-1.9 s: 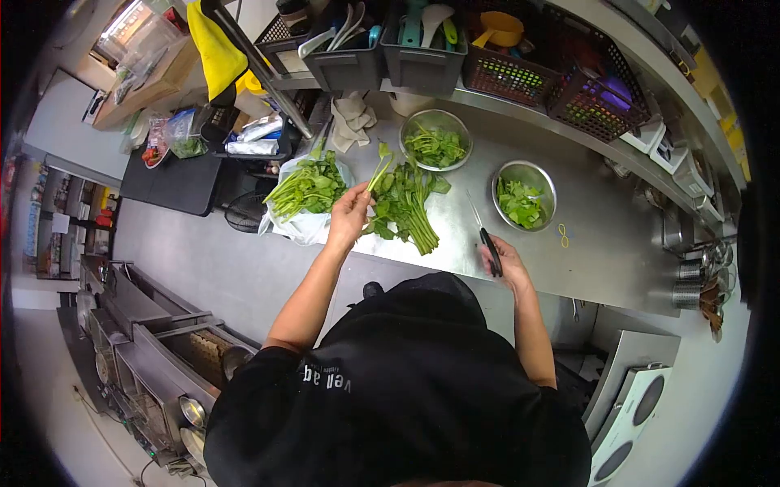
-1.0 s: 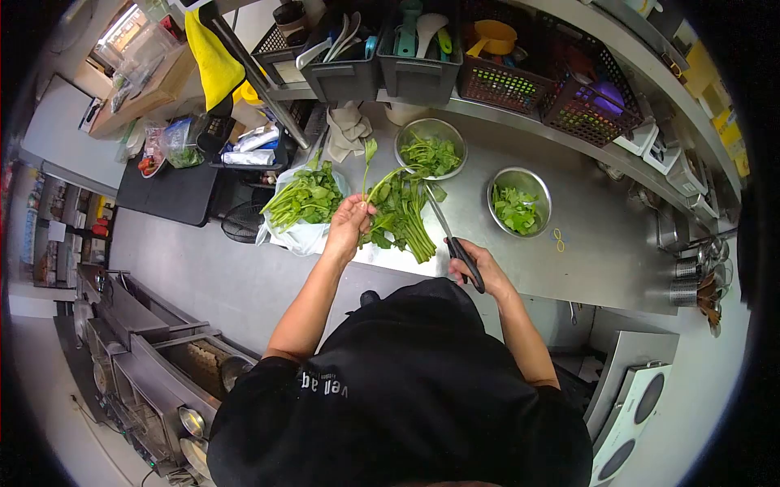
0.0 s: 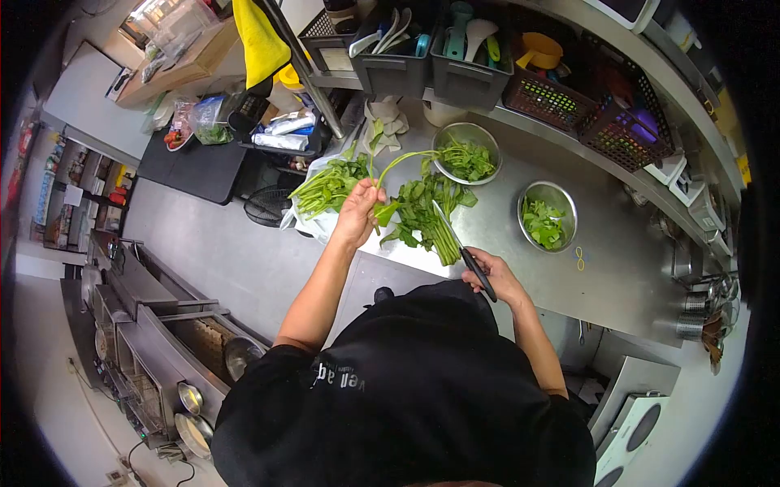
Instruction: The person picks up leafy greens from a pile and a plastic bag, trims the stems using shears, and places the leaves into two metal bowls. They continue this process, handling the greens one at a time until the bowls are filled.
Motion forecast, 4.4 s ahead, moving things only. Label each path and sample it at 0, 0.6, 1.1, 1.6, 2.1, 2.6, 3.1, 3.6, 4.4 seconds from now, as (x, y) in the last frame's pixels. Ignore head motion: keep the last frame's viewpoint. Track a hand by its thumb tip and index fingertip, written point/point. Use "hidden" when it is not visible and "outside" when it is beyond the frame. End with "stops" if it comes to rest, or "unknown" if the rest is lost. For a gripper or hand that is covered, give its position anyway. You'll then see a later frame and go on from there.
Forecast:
black-handled kitchen shears: (463, 251) (458, 252) (460, 253) (490, 249) (488, 250) (504, 262) (546, 270) (542, 256) (509, 242)
forked leafy green stalk: (390, 166) (335, 179) (334, 182) hidden hidden hidden hidden hidden hidden
broad green leaf: (386, 212) (372, 214) (372, 214) (392, 230) (425, 219) (501, 200) (557, 223) hidden hidden
left hand: (372, 184)/(376, 179) (317, 183)/(317, 180) (319, 183)/(320, 181) (387, 222)/(392, 219) (398, 219)/(397, 213) (479, 206)/(478, 201) (541, 219)/(540, 215) (423, 195)/(425, 191) (461, 247)/(460, 242)
right hand: (462, 272)/(463, 247) (456, 273)/(459, 247) (455, 273)/(461, 249) (482, 264)/(487, 247) (481, 268)/(487, 248) (499, 277)/(501, 261) (540, 282)/(541, 270) (537, 262)/(533, 256) (502, 249)/(499, 247)

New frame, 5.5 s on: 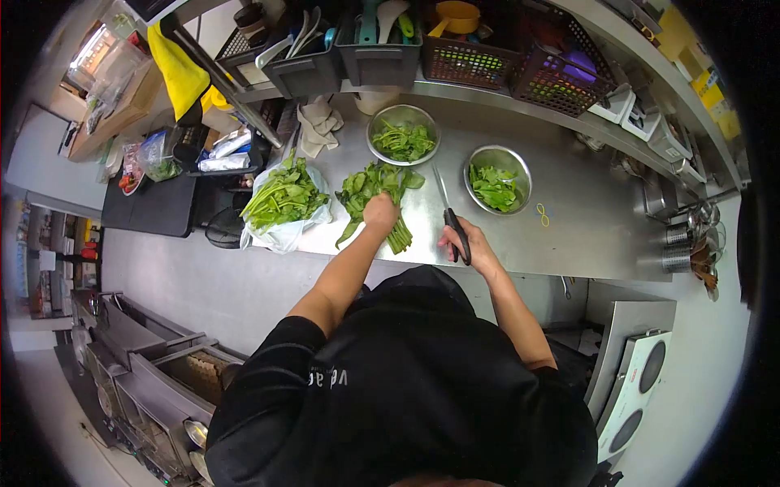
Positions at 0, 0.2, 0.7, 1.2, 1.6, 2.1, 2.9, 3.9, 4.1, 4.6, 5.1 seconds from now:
black-handled kitchen shears: (448, 213) (451, 214) (463, 211) (448, 213) (440, 222) (434, 236) (482, 224) (521, 220) (516, 231) (512, 225) (509, 225)
thick green stalk with many leaves: (384, 192) (387, 193) (367, 184) (365, 186) (367, 185) (362, 181) (446, 170) (494, 158) (492, 153) (498, 162) (501, 164)
left hand: (402, 204)/(390, 202) (394, 198)/(386, 198) (364, 192)/(365, 189) (367, 196)/(361, 189) (370, 194)/(365, 189) (368, 183)/(371, 181) (447, 172)/(451, 169) (494, 164)/(494, 162) (491, 162)/(492, 158) (495, 175)/(498, 166) (496, 177)/(499, 168)
right hand: (443, 225)/(443, 222) (446, 226)/(444, 223) (458, 221)/(456, 223) (442, 225)/(442, 222) (438, 239)/(438, 223) (433, 256)/(432, 237) (475, 238)/(472, 229) (516, 229)/(511, 231) (512, 242)/(510, 232) (507, 238)/(506, 227) (505, 236)/(502, 234)

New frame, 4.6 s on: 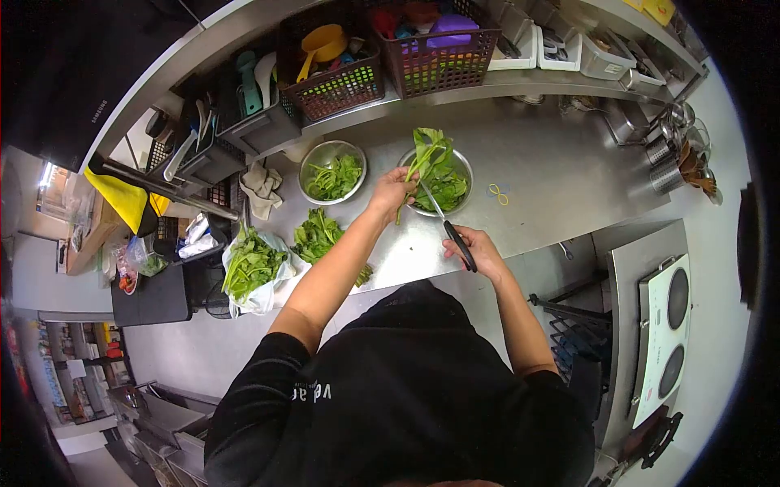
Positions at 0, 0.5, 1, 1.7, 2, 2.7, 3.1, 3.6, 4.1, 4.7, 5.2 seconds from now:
black-handled kitchen shears: (447, 225) (446, 226) (470, 193) (441, 178) (451, 178) (418, 221) (402, 235) (374, 231) (333, 207) (403, 223) (379, 223)
thick green stalk with many leaves: (416, 167) (420, 167) (424, 174) (400, 183) (382, 178) (359, 187) (361, 191) (331, 190) (298, 180) (238, 249) (226, 265)
left hand: (416, 181)/(417, 171) (420, 182)/(420, 172) (418, 178)/(423, 180) (398, 181)/(398, 179) (377, 180)/(376, 178) (352, 197)/(351, 194) (354, 199)/(355, 198) (325, 198)/(324, 197) (298, 184)/(298, 184) (240, 249)/(238, 245) (236, 271)/(233, 264)
right hand: (443, 242)/(446, 228) (443, 240)/(444, 237) (448, 201)/(460, 186) (425, 195)/(439, 174) (434, 187)/(449, 173) (412, 235)/(410, 225) (396, 253)/(396, 237) (368, 246)/(377, 241) (329, 218)/(345, 224) (394, 225)/(400, 235) (371, 230)/(381, 236)

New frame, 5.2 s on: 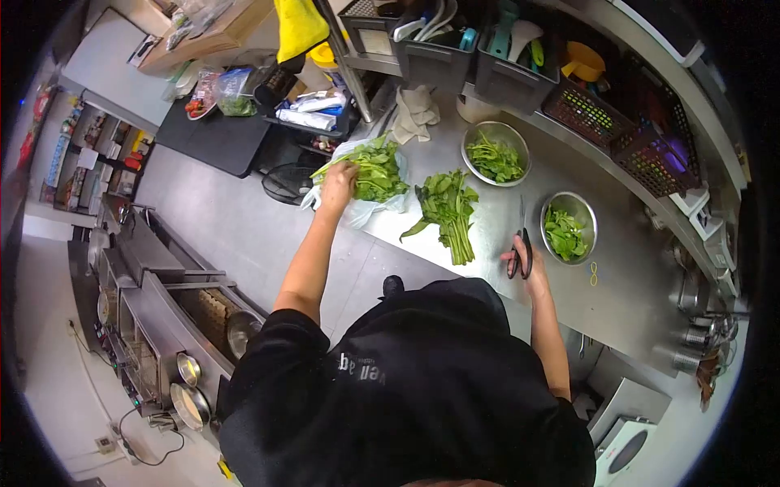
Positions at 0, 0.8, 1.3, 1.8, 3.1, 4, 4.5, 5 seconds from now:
black-handled kitchen shears: (523, 233) (534, 245) (518, 237) (505, 234) (515, 263) (564, 269) (542, 261) (520, 239)
slender green stalk with leafy tip: hidden (458, 211) (460, 210) (453, 191) (490, 178) (567, 203) (428, 163) (356, 167)
left hand: (354, 171)/(356, 163) (461, 224)/(454, 225) (464, 231)/(453, 225) (446, 207)/(446, 202) (483, 195)/(481, 188) (557, 215)/(556, 210) (414, 176)/(411, 170) (355, 172)/(349, 154)
right hand: (516, 234)/(513, 242) (529, 244)/(522, 252) (511, 242)/(506, 246) (497, 242)/(496, 245) (508, 281)/(512, 261) (554, 279)/(556, 271) (536, 263)/(532, 257) (510, 245)/(508, 244)

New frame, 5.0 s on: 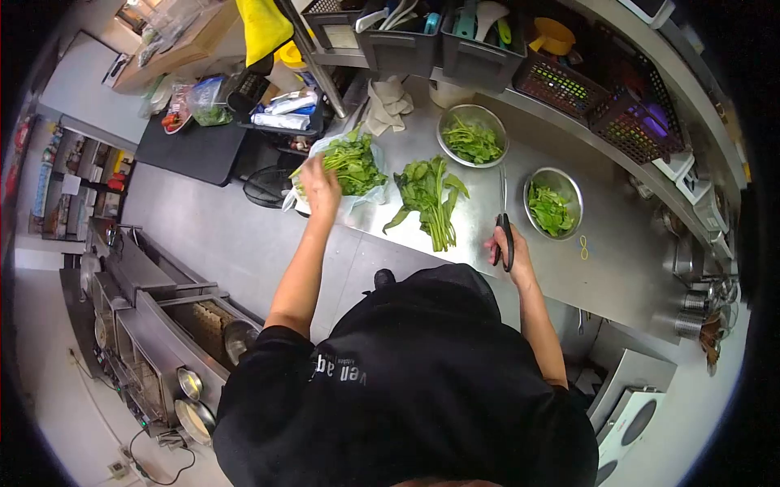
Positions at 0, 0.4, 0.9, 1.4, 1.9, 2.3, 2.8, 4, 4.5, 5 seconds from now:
black-handled kitchen shears: (503, 218) (501, 234) (514, 242) (512, 249) (543, 253) (552, 253) (524, 228) (521, 236) (507, 225) (505, 224)
long green leaf on thin stem: hidden (439, 189) (442, 188) (499, 170) (555, 194) (563, 205) hidden hidden hidden hidden
left hand: (331, 167)/(323, 149) (459, 226)/(450, 226) (452, 218)/(447, 214) (488, 183)/(490, 179) (537, 195)/(537, 180) (547, 195)/(547, 183) (355, 165)/(355, 164) (461, 230)/(444, 229) (452, 225)/(441, 222) (442, 205)/(441, 204)
right hand: (494, 224)/(492, 224) (492, 243)/(496, 234) (505, 251)/(508, 241) (506, 267)/(510, 247) (534, 267)/(537, 253) (542, 264)/(543, 255) (519, 236)/(515, 239) (514, 243)/(514, 237) (500, 234)/(500, 227) (496, 232)/(498, 226)

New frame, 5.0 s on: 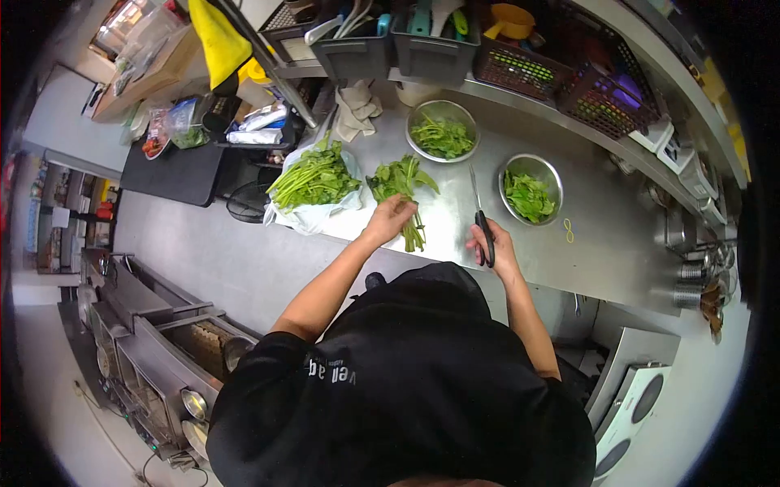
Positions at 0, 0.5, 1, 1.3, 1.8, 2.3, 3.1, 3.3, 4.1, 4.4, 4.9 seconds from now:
black-handled kitchen shears: (480, 215) (460, 210) (460, 214) (458, 215) (463, 221) (466, 222) (483, 226) (476, 220) (467, 217) stops
thin green sprig: (403, 191) (371, 195) (350, 191) (342, 183) (296, 155) hidden hidden hidden hidden hidden hidden
long branching green stalk: hidden hidden hidden hidden hidden hidden (411, 193) (411, 193) (397, 172) (397, 172) (416, 171)
left hand: (415, 204)/(414, 203) (366, 197)/(371, 199) (345, 194)/(349, 196) (338, 187)/(342, 189) (291, 159)/(296, 162) (369, 189)/(368, 192) (413, 203)/(408, 201) (406, 203)/(404, 198) (376, 191)/(373, 182) (375, 190)/(369, 182) (387, 186)/(381, 178)
right hand: (471, 225)/(474, 218) (453, 220)/(455, 217) (454, 223)/(455, 220) (450, 227)/(454, 218) (456, 232)/(460, 222) (457, 233)/(462, 225) (476, 236)/(478, 229) (469, 230)/(471, 223) (459, 226)/(462, 221) (458, 229)/(461, 219) (463, 233)/(460, 220)

